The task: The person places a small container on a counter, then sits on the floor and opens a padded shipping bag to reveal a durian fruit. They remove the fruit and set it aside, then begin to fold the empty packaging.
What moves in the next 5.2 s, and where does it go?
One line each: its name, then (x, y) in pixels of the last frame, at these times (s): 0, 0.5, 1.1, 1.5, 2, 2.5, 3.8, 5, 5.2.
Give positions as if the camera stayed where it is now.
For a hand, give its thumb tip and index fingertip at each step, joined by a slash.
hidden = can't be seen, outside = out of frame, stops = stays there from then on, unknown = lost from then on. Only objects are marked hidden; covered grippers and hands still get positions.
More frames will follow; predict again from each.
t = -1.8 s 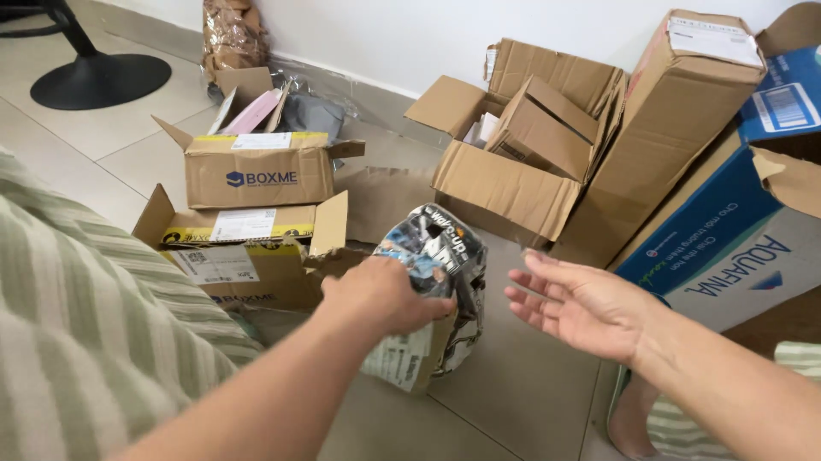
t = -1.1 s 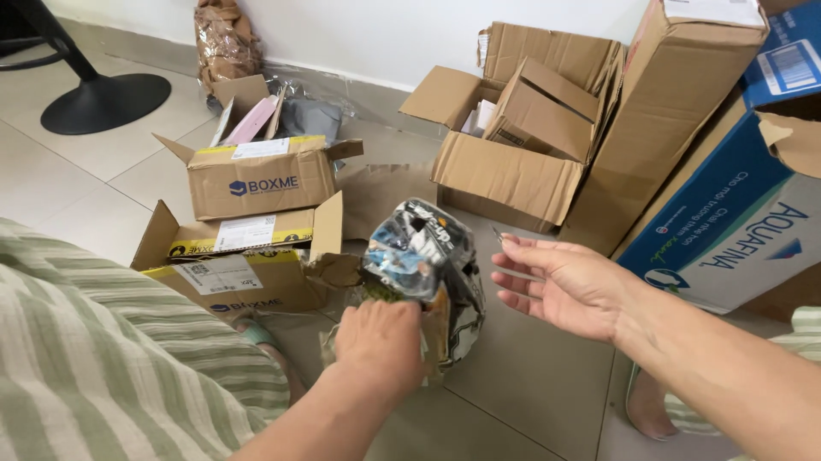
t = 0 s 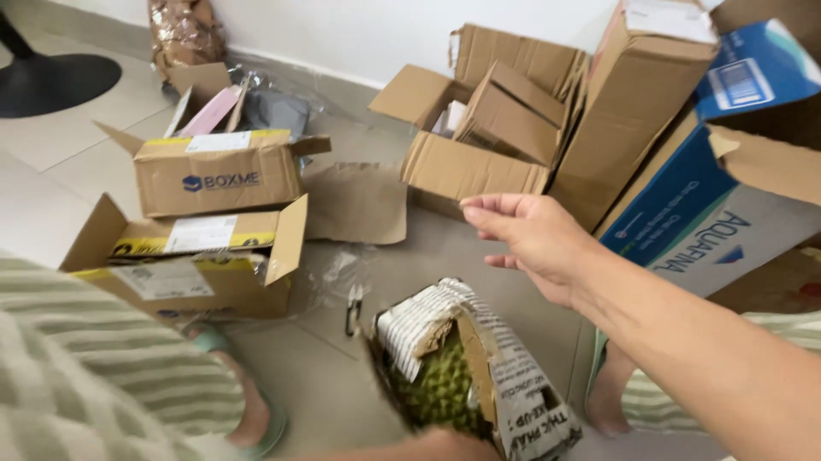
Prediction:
Wake-up printed cardboard packaging: (472, 371) (472, 386) (509, 369) (481, 361) (467, 367) (470, 361) (450, 346) (465, 356) (491, 364)
green durian fruit: (446, 384) (457, 395) (553, 373) (503, 348) (494, 354) (485, 349) (471, 360) (501, 341) (516, 343)
small metal blade: (458, 204) (481, 223) hidden hidden hidden hidden hidden (503, 259) (509, 249)
left hand: (490, 401)/(474, 368) (400, 424)/(392, 415) (455, 278)/(452, 276) (394, 267)/(388, 270) (309, 349)/(282, 285) (441, 349)/(427, 358) (422, 364)/(413, 370) (444, 285)/(441, 294) (465, 313)/(462, 318)
right hand: (474, 214)/(467, 214) (497, 233)/(493, 234) (531, 228)/(526, 228) (548, 245)/(544, 242) (506, 285)/(503, 289) (504, 279)/(501, 280) (421, 296)/(418, 297) (511, 265)/(506, 273) (519, 261)/(514, 262)

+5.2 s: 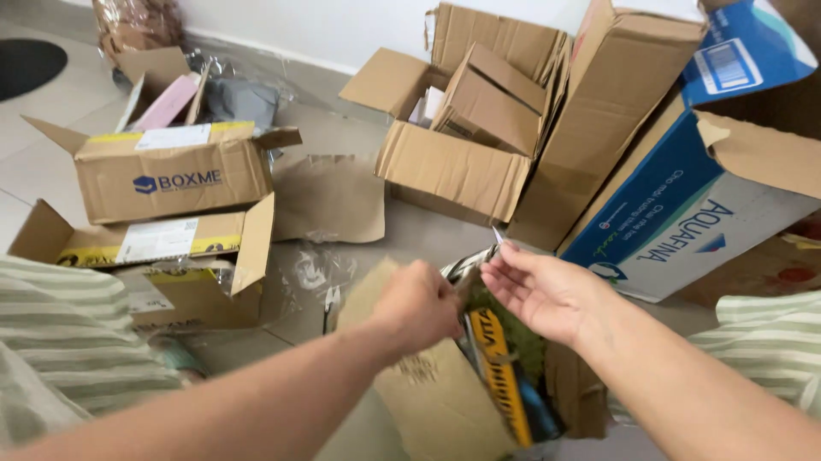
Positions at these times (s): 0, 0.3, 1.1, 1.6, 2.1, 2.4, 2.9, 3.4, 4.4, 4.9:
Wake-up printed cardboard packaging: (481, 359) (492, 362) (504, 341) (472, 333) (474, 331) (477, 333) (473, 345) (459, 380) (462, 367) (459, 362)
green durian fruit: (507, 336) (507, 319) (522, 292) hidden hidden hidden (461, 324) (457, 377) (462, 361) (453, 359)
small metal blade: (498, 236) hidden hidden hidden (468, 289) hidden hidden hidden hidden hidden
left hand: (453, 305)/(450, 310) (462, 315)/(458, 323) (497, 278)/(485, 294) (457, 263)/(448, 261) (454, 263)/(453, 260) (449, 275)/(446, 273) (466, 337)/(435, 340) (421, 390)/(386, 393) (417, 293)/(413, 292) (371, 291)/(360, 304)
right hand: (508, 249)/(503, 249) (532, 279)/(526, 282) (506, 311)/(503, 312) (498, 297)/(494, 297) (472, 301)/(468, 304) (461, 330)/(462, 339) (501, 295)/(493, 312) (516, 342)/(511, 351) (549, 318)/(547, 325) (518, 300)/(523, 305)

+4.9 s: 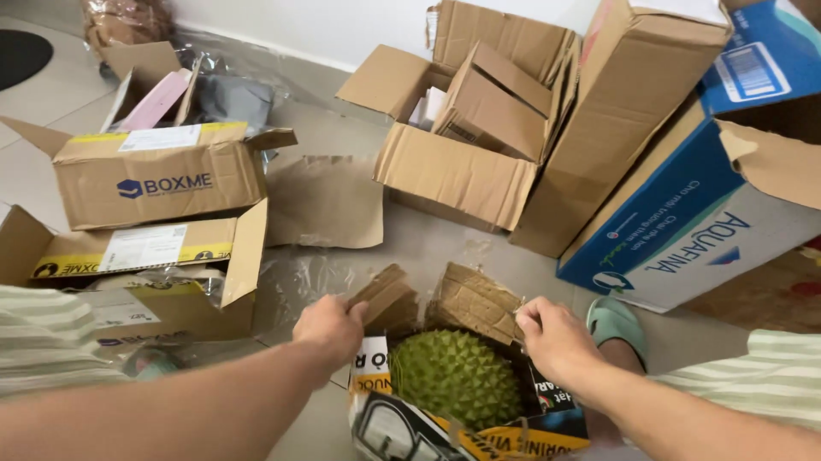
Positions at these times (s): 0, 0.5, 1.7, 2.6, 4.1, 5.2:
Wake-up printed cardboard packaging: (459, 384) (455, 382) (436, 325) (425, 331) (440, 332) (455, 335)
green durian fruit: (453, 380) (446, 372) (428, 327) (412, 333) (423, 338) (441, 352)
left hand: (364, 307)/(353, 320) (379, 322)/(354, 314) (351, 263)/(331, 270) (359, 307)/(347, 316) (352, 282)/(333, 301) (343, 289)/(326, 302)
right hand: (523, 315)/(528, 320) (473, 287)/(475, 292) (548, 232)/(533, 242) (544, 191)/(546, 197) (484, 265)/(498, 259) (541, 260)/(544, 264)

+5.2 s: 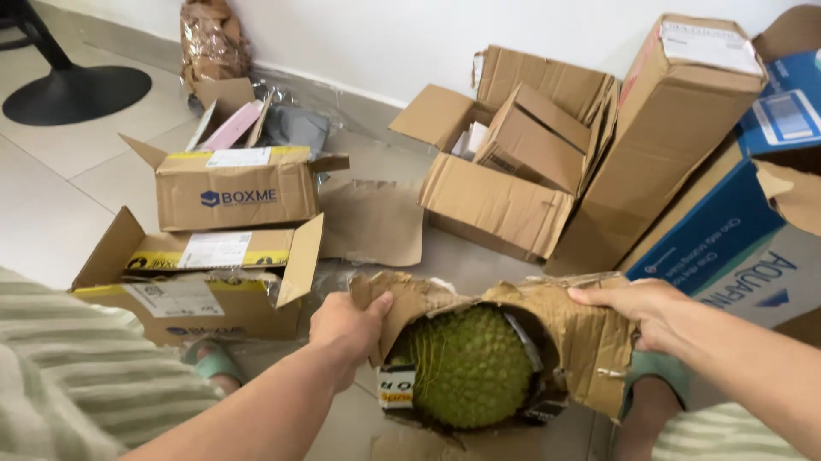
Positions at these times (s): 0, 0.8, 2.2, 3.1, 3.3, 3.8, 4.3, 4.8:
Wake-up printed cardboard packaging: (485, 352) (465, 294) (462, 279) (465, 359) (471, 386) (480, 396) (488, 294) (486, 287)
green durian fruit: (471, 368) (459, 281) (457, 264) (470, 309) hidden hidden hidden hidden
left hand: (388, 298)/(370, 309) (419, 291)/(375, 295) (442, 276)/(457, 283) (444, 301)/(468, 322) (373, 305)/(416, 316) (421, 425)/(417, 414) (440, 288)/(421, 253) (426, 250)/(423, 239)
right hand: (572, 290)/(575, 296) (545, 286)/(552, 285) (484, 293)/(490, 300) (506, 315)/(517, 326) (534, 289)/(515, 316) (570, 434)/(568, 439) (618, 354)/(603, 366) (569, 297)/(555, 313)

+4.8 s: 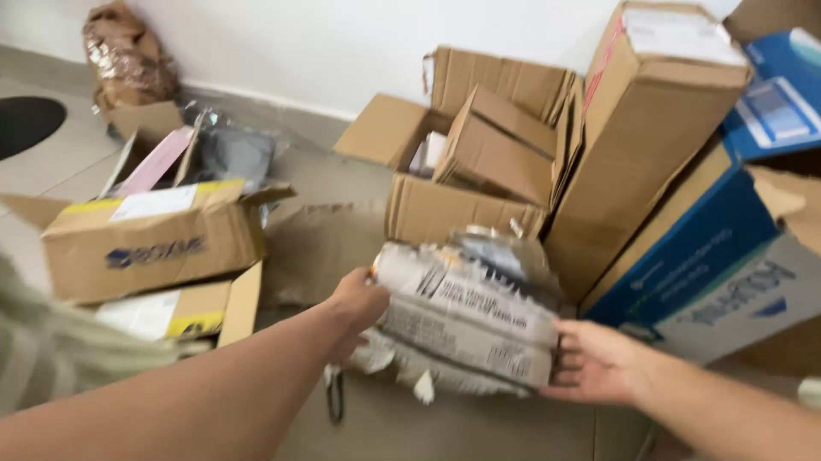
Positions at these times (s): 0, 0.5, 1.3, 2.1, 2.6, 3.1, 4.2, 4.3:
Wake-up printed cardboard packaging: (462, 314) (508, 244) (241, 151) (120, 260) stops
green durian fruit: hidden (440, 336) (440, 336) (440, 336) (440, 336) (440, 336) (426, 323) (424, 329)
left hand: (384, 296)/(382, 280) (425, 158)/(423, 176) outside/(1, 127) (334, 439)/(336, 443) (419, 431)/(422, 431) (455, 432)/(453, 431) (420, 419)/(421, 422) (420, 423)/(423, 426)
right hand: (553, 324)/(539, 342) (621, 210)/(615, 230) (391, 172)/(423, 118) outside (466, 430)/(460, 427) (474, 403)/(470, 403) (491, 321)/(488, 339) (483, 320)/(479, 338)

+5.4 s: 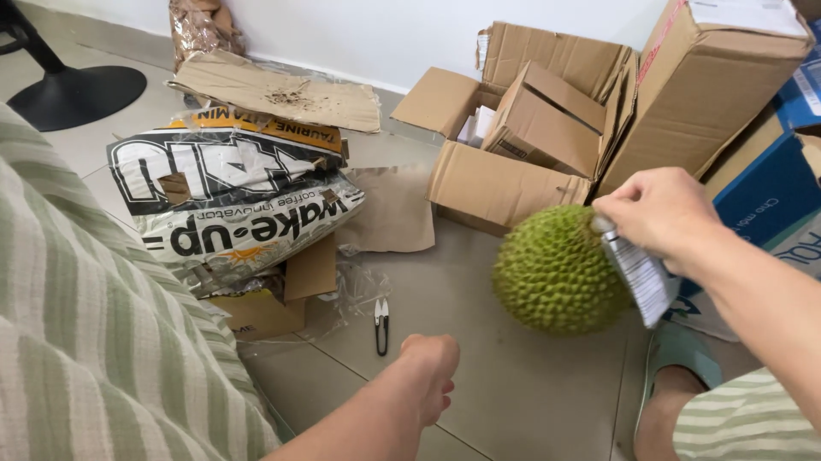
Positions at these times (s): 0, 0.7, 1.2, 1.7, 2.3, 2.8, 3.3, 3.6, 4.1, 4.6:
Wake-up printed cardboard packaging: (233, 186) (233, 186) (233, 186) (233, 186) (233, 186) (233, 186) (233, 186) (235, 208) (217, 287) (179, 295)
green durian fruit: (562, 270) (598, 278) (619, 274) (619, 274) (619, 274) hidden hidden hidden hidden hidden
open BOXME box with yellow tape and two labels: (263, 297) (263, 297) (263, 297) (263, 297) (263, 297) (263, 297) (212, 309) (219, 310) (247, 389) (203, 394)
left hand: (441, 352)/(431, 352) (446, 358)/(438, 358) (459, 320)/(457, 323) (416, 294)/(411, 293) (355, 263)/(363, 259) (287, 280)/(301, 282) (254, 283)/(254, 306) (267, 311)/(256, 309) (239, 427)/(242, 418) (103, 326)/(214, 319)
right hand: (601, 209)/(606, 216) (597, 230)/(627, 210) (505, 305)/(499, 297) (508, 328)/(502, 323) (468, 258)/(459, 265) (381, 242)/(385, 254) (374, 115)/(383, 158) (325, 122)/(340, 132) (309, 197)/(320, 198) (270, 197)/(275, 205)

